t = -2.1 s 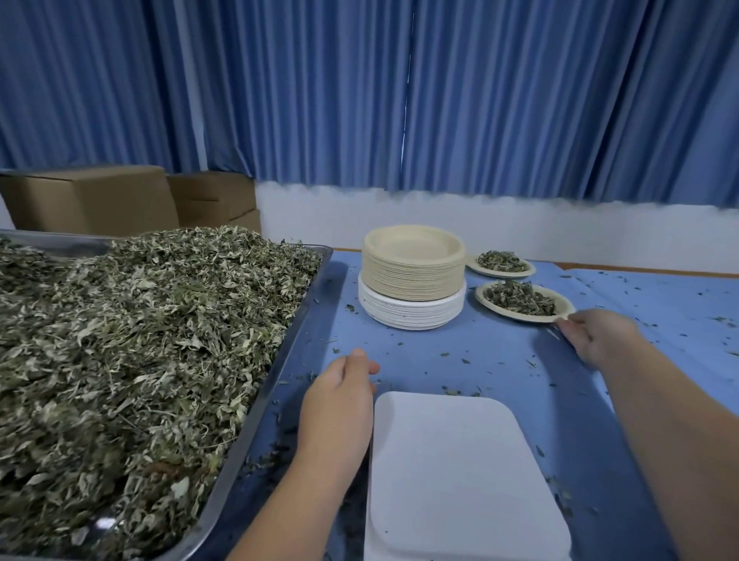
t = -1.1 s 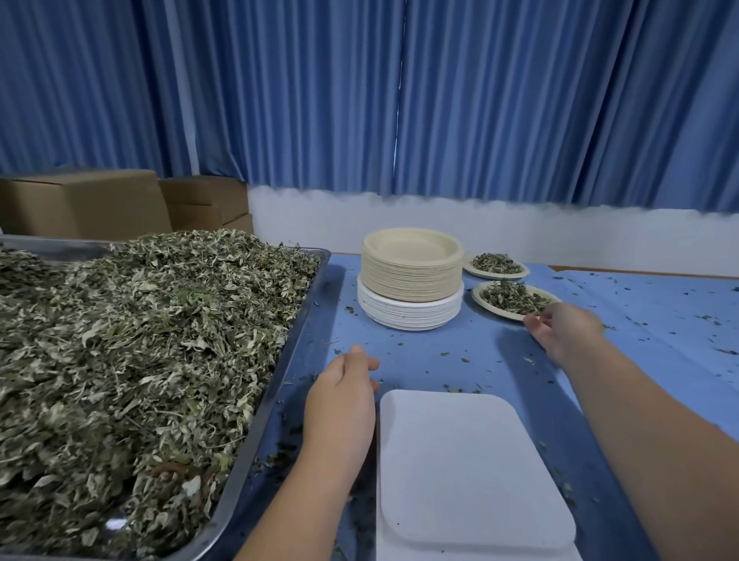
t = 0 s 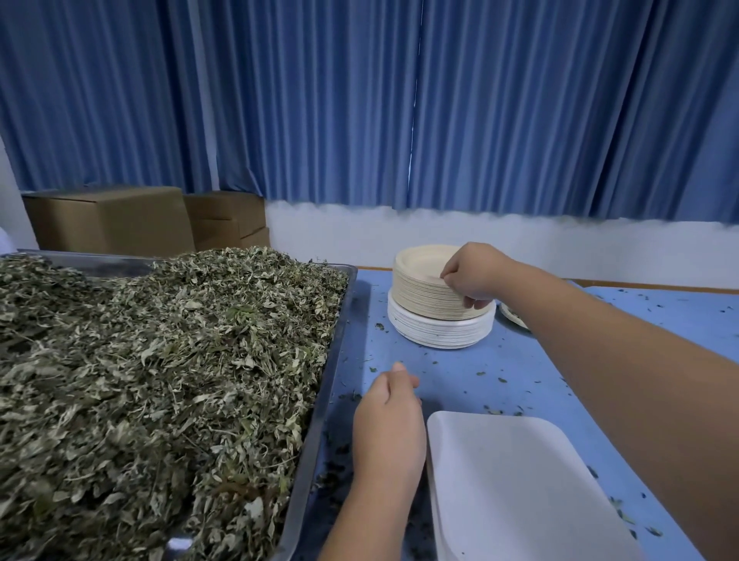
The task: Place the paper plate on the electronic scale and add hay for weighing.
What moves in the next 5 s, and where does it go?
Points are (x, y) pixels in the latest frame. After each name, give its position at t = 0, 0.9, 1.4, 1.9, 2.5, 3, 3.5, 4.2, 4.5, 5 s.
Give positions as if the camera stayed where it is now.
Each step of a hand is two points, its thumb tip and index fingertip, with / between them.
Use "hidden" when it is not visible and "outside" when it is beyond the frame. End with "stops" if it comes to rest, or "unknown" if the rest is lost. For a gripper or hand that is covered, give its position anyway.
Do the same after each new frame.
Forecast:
beige paper plate: (436, 264) (464, 290) (529, 476) (546, 497) (544, 491) stops
handful of hay: hidden hidden hidden hidden hidden hidden (261, 441) (392, 366) (543, 404) (537, 499)
left hand: (393, 360)/(420, 379) (398, 380)/(413, 391) (384, 374)/(399, 371) (367, 374)/(360, 360) (339, 461)/(276, 432) (324, 480)/(278, 511) (306, 443)/(286, 467) (423, 331)/(407, 338) (586, 376)/(555, 382) (529, 439)/(482, 373)
right hand: (457, 274)/(441, 286) (493, 320)/(476, 322) (613, 534)/(584, 541) (645, 508)/(621, 520) (658, 464)/(636, 474) (664, 466)/(645, 486) (681, 447)/(660, 463) (689, 440)/(661, 448) (688, 440)/(670, 454) (679, 448)/(654, 458)

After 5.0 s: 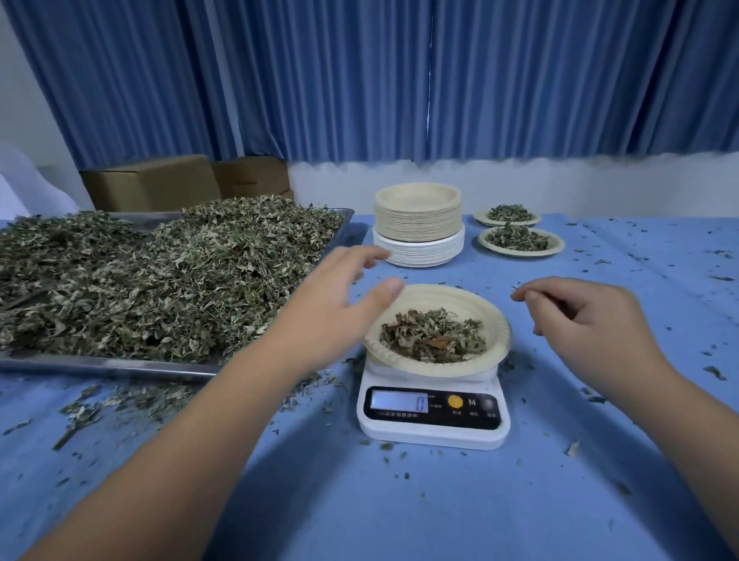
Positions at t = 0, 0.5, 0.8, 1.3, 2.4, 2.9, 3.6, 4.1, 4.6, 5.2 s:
beige paper plate: (436, 330) (436, 330) (436, 330) (436, 330) (436, 330) (436, 330) (434, 330) (443, 333) (541, 293) (546, 302)
handful of hay: hidden hidden hidden (262, 327) (430, 304) (426, 310) hidden hidden hidden hidden
left hand: (399, 278)/(392, 252) (301, 303)/(285, 315) (310, 324)/(279, 323) (284, 312)/(258, 343) (450, 231)/(456, 243) (320, 273)/(317, 266) (314, 303)/(287, 313) (347, 287)/(353, 286) (351, 313)/(355, 331) (356, 311)/(360, 332)
right hand: (530, 296)/(509, 303) (520, 301)/(497, 310) (518, 302)/(496, 314) (516, 303)/(502, 318) (515, 300)/(495, 312) (520, 295)/(500, 304) (498, 308)/(497, 320) (500, 328)/(493, 325) (590, 306)/(587, 308) (583, 316)/(586, 321)

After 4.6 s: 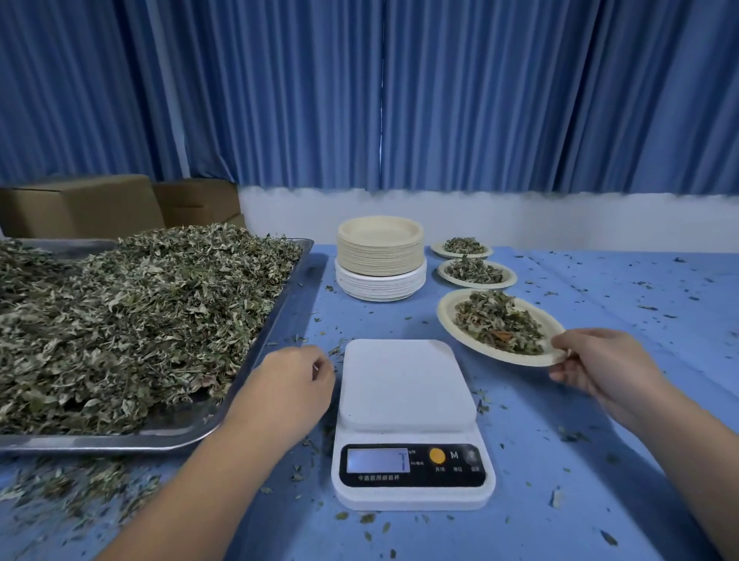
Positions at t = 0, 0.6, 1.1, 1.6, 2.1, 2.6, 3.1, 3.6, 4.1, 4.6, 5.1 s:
beige paper plate: (502, 326) (506, 333) (499, 319) (492, 310) stops
beige paper plate: (380, 231) (380, 231) (380, 231) (380, 231) (380, 231) (380, 231) (375, 232) (374, 212) (396, 318) (406, 369) (409, 375)
left hand: (319, 359)/(324, 378) (325, 356)/(329, 379) (329, 359)/(324, 385) (332, 360)/(332, 380) (333, 360)/(335, 374) (332, 342)/(333, 365) (329, 331)/(332, 355) (333, 336)/(331, 358) (324, 336)/(315, 330) (281, 321)/(268, 310) (296, 336)/(266, 317)
right hand: (552, 341)/(548, 343) (546, 352)/(548, 355) (526, 342)/(522, 341) (516, 342)/(511, 340) (495, 331)/(490, 325) (369, 231)/(372, 216) (382, 238)/(369, 246) (384, 224)/(382, 230) (431, 357)/(409, 349) (446, 398)/(418, 398) (464, 365)/(445, 372)

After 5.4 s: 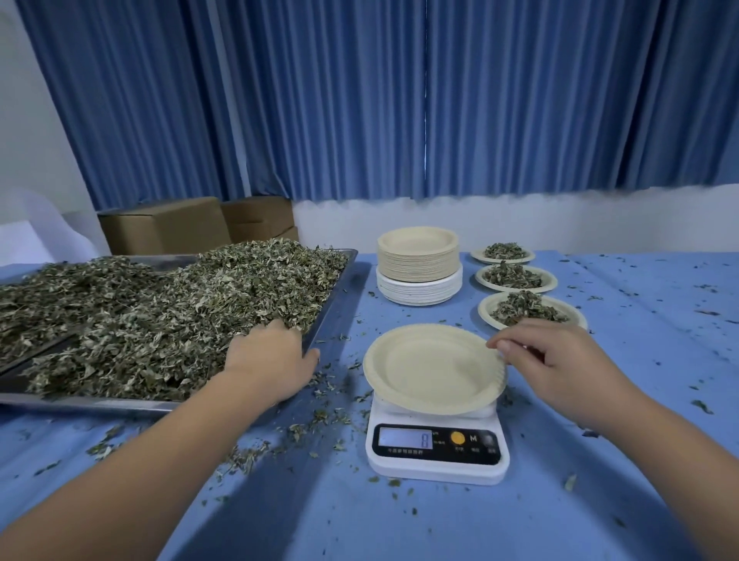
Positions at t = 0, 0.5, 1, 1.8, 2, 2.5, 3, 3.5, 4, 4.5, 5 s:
handful of hay: hidden hidden (272, 370) (313, 285) (388, 300) (449, 338) (429, 371) stops
left hand: (318, 345)/(290, 348) (311, 385)/(278, 375) (302, 372)/(282, 383) (329, 275)/(314, 285) (406, 278)/(387, 287) (482, 348)/(453, 329) (366, 316)/(349, 303) (321, 353)/(287, 371) (322, 369)/(277, 397) (313, 363)/(274, 397) (285, 352)/(284, 345)
right hand: (499, 343)/(484, 350) (500, 348)/(485, 354) (511, 338)/(501, 352) (523, 333)/(510, 346) (524, 334)/(511, 347) (525, 334)/(512, 347) (522, 337)/(508, 347) stops

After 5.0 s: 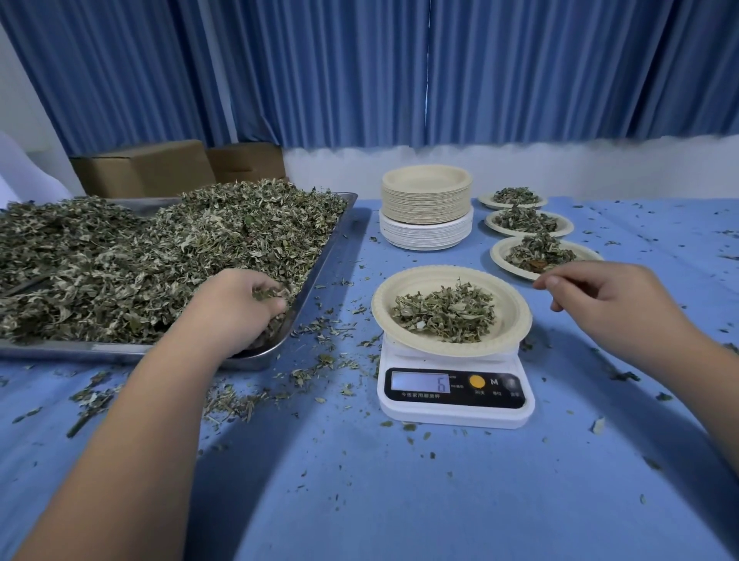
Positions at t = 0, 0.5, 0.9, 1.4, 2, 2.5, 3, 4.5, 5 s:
beige paper plate: (451, 311) (451, 311) (451, 311) (451, 311) (451, 311) (451, 310) (494, 302) (658, 325) (658, 325)
small pinch of hay: (270, 296) (262, 271) (267, 254) (446, 235) (448, 293) hidden hidden hidden hidden
left hand: (284, 294)/(284, 286) (275, 263)/(270, 259) (288, 235)/(290, 247) (476, 230)/(465, 231) (325, 265)/(327, 266) (328, 276)/(314, 282) (334, 284)/(312, 272) stops
right hand: (549, 279)/(533, 291) (550, 280)/(534, 291) (549, 277)/(534, 291) (547, 279)/(534, 291) (542, 280)/(529, 291) (499, 295)/(507, 320) (552, 299)/(542, 302) (677, 273)/(666, 287) (486, 204)/(483, 216)

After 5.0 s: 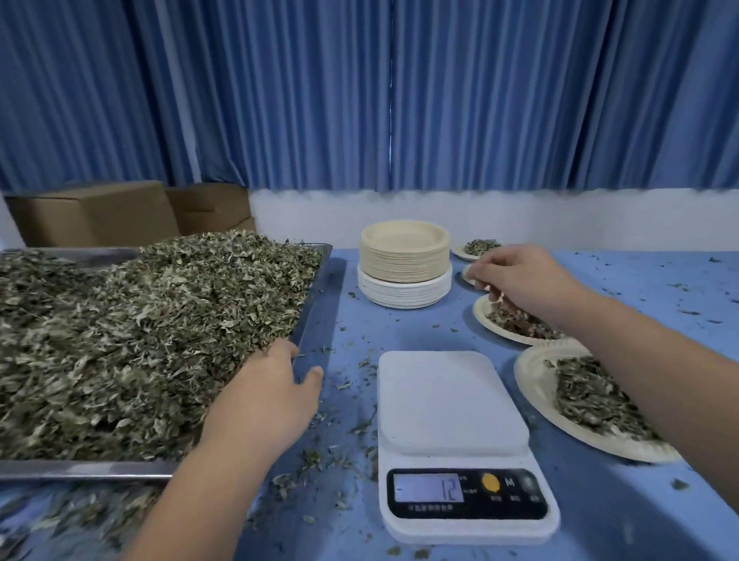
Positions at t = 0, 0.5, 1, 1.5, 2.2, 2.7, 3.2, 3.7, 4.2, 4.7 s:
beige paper plate: (404, 237) (393, 236) (393, 213) (434, 343) (457, 389) stops
handful of hay: hidden hidden hidden hidden hidden hidden (249, 365) (240, 406) (224, 341) (442, 316)
left hand: (319, 358)/(296, 345) (296, 343)/(285, 348) (294, 340)/(285, 351) (269, 340)/(274, 356) (225, 307)/(242, 301) (233, 360)/(259, 332) (237, 373)/(272, 353) (226, 419)/(264, 405) (228, 338)/(257, 329) (435, 298)/(463, 285)
right hand: (475, 270)/(471, 283) (400, 244)/(401, 256) (404, 225)/(410, 233) (474, 383)/(455, 388) (510, 389)/(500, 405) (508, 382)/(502, 398) (516, 378)/(512, 397) (518, 381)/(514, 400) (526, 371)/(526, 391) (538, 357)/(539, 378)

